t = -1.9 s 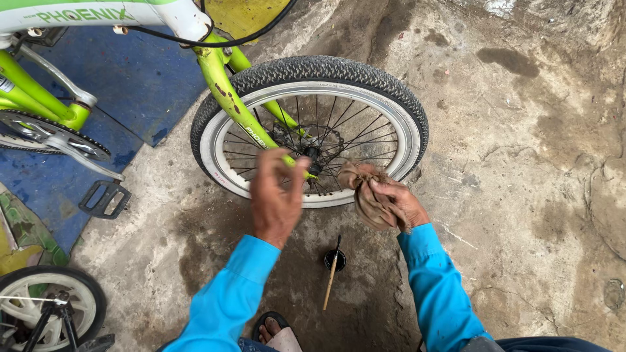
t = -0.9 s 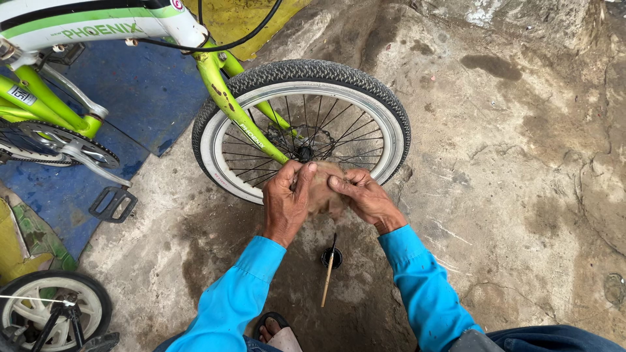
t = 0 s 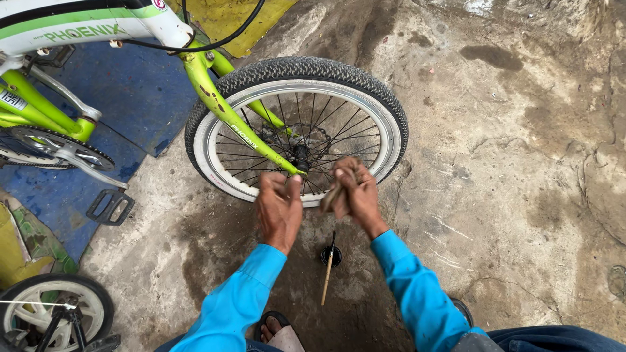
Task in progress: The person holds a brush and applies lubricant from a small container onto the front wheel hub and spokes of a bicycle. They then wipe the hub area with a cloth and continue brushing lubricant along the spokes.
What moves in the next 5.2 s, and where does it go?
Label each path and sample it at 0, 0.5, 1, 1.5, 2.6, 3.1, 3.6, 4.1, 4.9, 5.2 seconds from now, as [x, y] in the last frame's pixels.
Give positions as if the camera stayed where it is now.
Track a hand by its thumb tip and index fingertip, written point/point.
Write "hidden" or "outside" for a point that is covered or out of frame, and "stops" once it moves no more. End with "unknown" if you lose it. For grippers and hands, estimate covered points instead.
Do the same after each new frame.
brown cloth rag: [338, 191] [331, 181] [327, 174] [325, 176] [356, 179] [354, 167] [353, 144] [320, 164] stops
left hand: [298, 179]/[283, 180] [245, 128]/[231, 123] [248, 127]/[242, 130] [250, 127]/[243, 128] [249, 127]/[242, 127] [260, 122]/[244, 122] [255, 125]/[238, 118] stops
right hand: [337, 173]/[335, 169] [325, 183]/[323, 176] [322, 176]/[319, 174] [318, 171]/[324, 172] [361, 168]/[353, 157] [364, 154]/[356, 148] [357, 139]/[349, 138] [315, 166]/[311, 164] [320, 169]/[318, 170] [318, 168]/[315, 161]

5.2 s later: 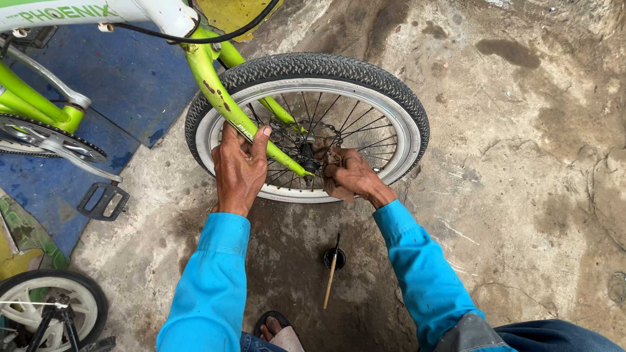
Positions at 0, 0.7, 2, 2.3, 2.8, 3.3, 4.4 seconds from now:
brown cloth rag: [333, 170] [334, 170] [366, 193] [368, 187] [376, 175] [357, 171] [337, 163]
right hand: [329, 171]/[325, 163] [328, 169]/[319, 163] [365, 180]/[351, 174] [370, 173]/[361, 169] [381, 164]/[373, 158] [355, 171]/[354, 162] [336, 186]/[351, 175]

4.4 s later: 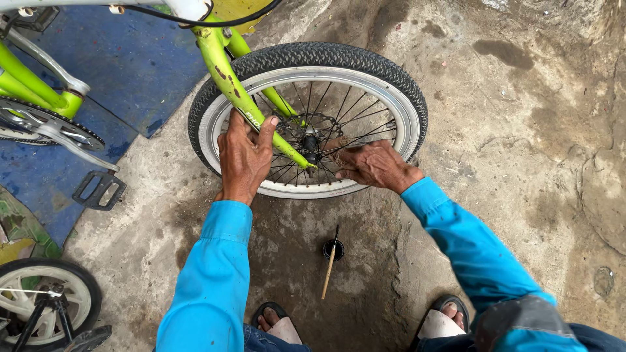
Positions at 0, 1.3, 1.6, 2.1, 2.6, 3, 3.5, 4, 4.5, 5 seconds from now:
brown cloth rag: [340, 153] [334, 152] [354, 159] [351, 185] [343, 181] [342, 174] [342, 171] [341, 175] [343, 174] [349, 177]
right hand: [340, 175]/[354, 164] [341, 169]/[341, 165] [360, 172]/[345, 158] [356, 177]/[344, 179] [337, 173]/[328, 162] [332, 168]/[331, 167] [329, 169]/[345, 170] [329, 172]/[340, 169] [332, 166]/[335, 160] [351, 174]/[333, 163]

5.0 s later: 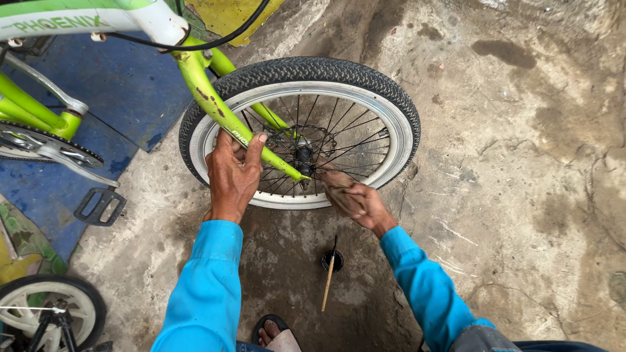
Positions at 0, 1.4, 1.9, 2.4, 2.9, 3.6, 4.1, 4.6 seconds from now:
brown cloth rag: [340, 193] [234, 244] [243, 263] [239, 277] [235, 294] stops
left hand: [263, 137]/[250, 131] [243, 241]/[230, 225] [243, 253]/[236, 240] [235, 273]/[230, 246] [260, 226]/[257, 216] [266, 233]/[258, 227] [268, 236]/[261, 228] [264, 240]/[255, 232]
right hand: [345, 186]/[328, 176] [237, 284]/[232, 225] [240, 283]/[253, 269] [268, 262]/[267, 242] [278, 261]/[280, 254] [329, 169]/[333, 164] [341, 168]/[340, 171] [284, 234]/[285, 238]

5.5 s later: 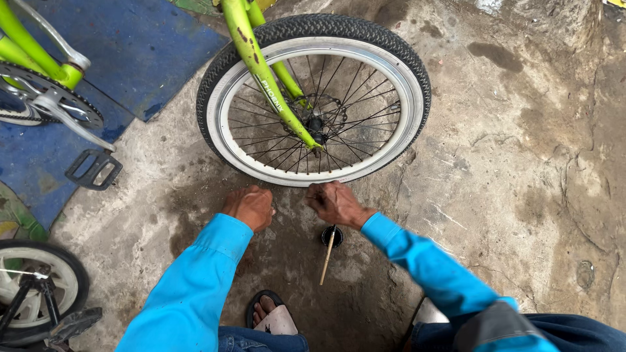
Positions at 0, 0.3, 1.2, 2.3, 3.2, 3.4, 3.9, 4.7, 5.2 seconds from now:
wooden-handled brush: [328, 252] [325, 254] [327, 194] [378, 174] [356, 181] [349, 192] [335, 198] [334, 197] [345, 183]
small black lubricant container: [332, 237] [332, 237] [332, 237] [329, 211] [319, 201] stops
left hand: [270, 212]/[262, 207] [274, 210]/[268, 206] [274, 221]/[272, 212] [337, 220]/[323, 201] [255, 64]/[237, 72] [266, 60]/[252, 73] [273, 62]/[254, 55] [272, 63]/[253, 57] [273, 65]/[250, 66]
right hand: [309, 206]/[313, 210] [331, 241]/[324, 238] [335, 205]/[338, 205] [379, 173]/[375, 174] [347, 188]/[342, 188] [345, 197]/[345, 195] [330, 202]/[335, 198] [328, 204]/[333, 201] [339, 182]/[336, 187]

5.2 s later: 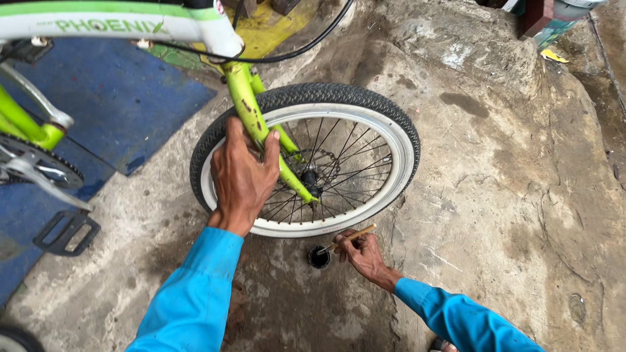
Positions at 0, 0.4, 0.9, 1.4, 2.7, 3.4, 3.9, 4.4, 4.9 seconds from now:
wooden-handled brush: [346, 240] [403, 189] [399, 197] [401, 201] [400, 195] [394, 196] [382, 196] [373, 200] [369, 199]
right hand: [339, 237]/[335, 242] [392, 181]/[381, 178] [386, 184]/[392, 174] [389, 187]/[395, 180] [389, 180]/[396, 173] [383, 181]/[389, 173] [371, 184]/[376, 176] [362, 187]/[366, 179] [357, 189]/[360, 180]

